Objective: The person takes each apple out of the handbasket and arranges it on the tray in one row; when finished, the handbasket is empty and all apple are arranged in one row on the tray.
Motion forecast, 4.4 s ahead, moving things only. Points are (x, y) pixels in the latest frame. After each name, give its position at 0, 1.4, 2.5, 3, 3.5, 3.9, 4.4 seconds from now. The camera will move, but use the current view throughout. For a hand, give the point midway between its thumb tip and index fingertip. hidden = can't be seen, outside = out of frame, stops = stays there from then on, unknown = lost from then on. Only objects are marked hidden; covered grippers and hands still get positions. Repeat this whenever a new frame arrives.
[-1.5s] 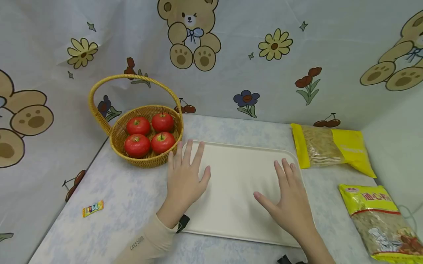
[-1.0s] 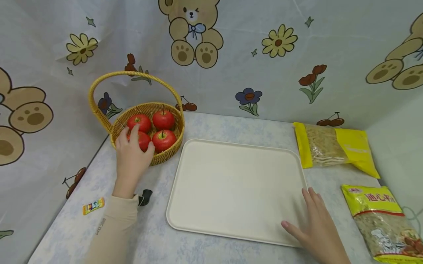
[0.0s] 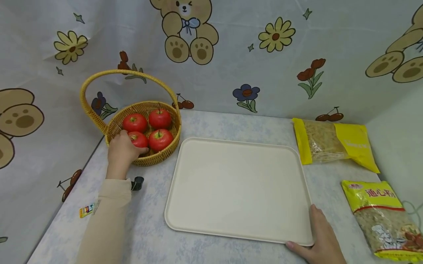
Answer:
red apple: (136, 142) (189, 144) (291, 172) (294, 171) (293, 171) stops
left hand: (138, 143) (195, 143) (299, 173) (302, 171) (300, 166) (278, 155) (171, 131)

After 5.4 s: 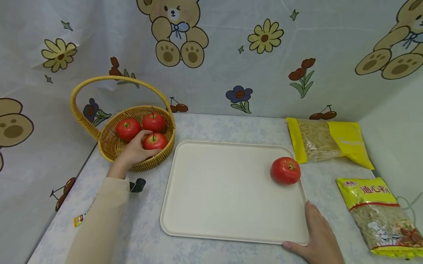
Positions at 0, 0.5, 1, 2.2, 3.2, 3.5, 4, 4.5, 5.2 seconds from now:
red apple: (155, 143) (154, 143) (160, 130) (259, 166) stops
left hand: (158, 141) (157, 141) (166, 129) (267, 167) (249, 156) (189, 140) (128, 123) (131, 126) (135, 131)

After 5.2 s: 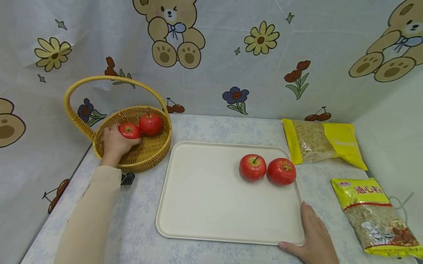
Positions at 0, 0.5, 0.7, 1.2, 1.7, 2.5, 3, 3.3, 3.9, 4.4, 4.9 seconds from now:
red apple: (129, 132) (137, 128) (152, 128) (202, 147) (224, 165) stops
left hand: (130, 132) (140, 127) (156, 127) (207, 146) (230, 164) (230, 165) (209, 155) (168, 136) (149, 122) (152, 123) (154, 126)

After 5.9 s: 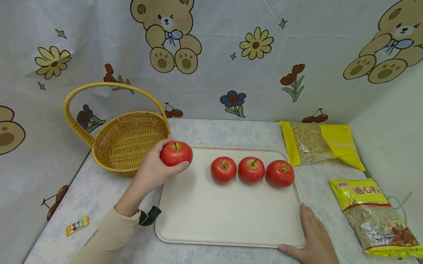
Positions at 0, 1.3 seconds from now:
red apple: (176, 155) (195, 165)
left hand: (182, 151) (201, 164)

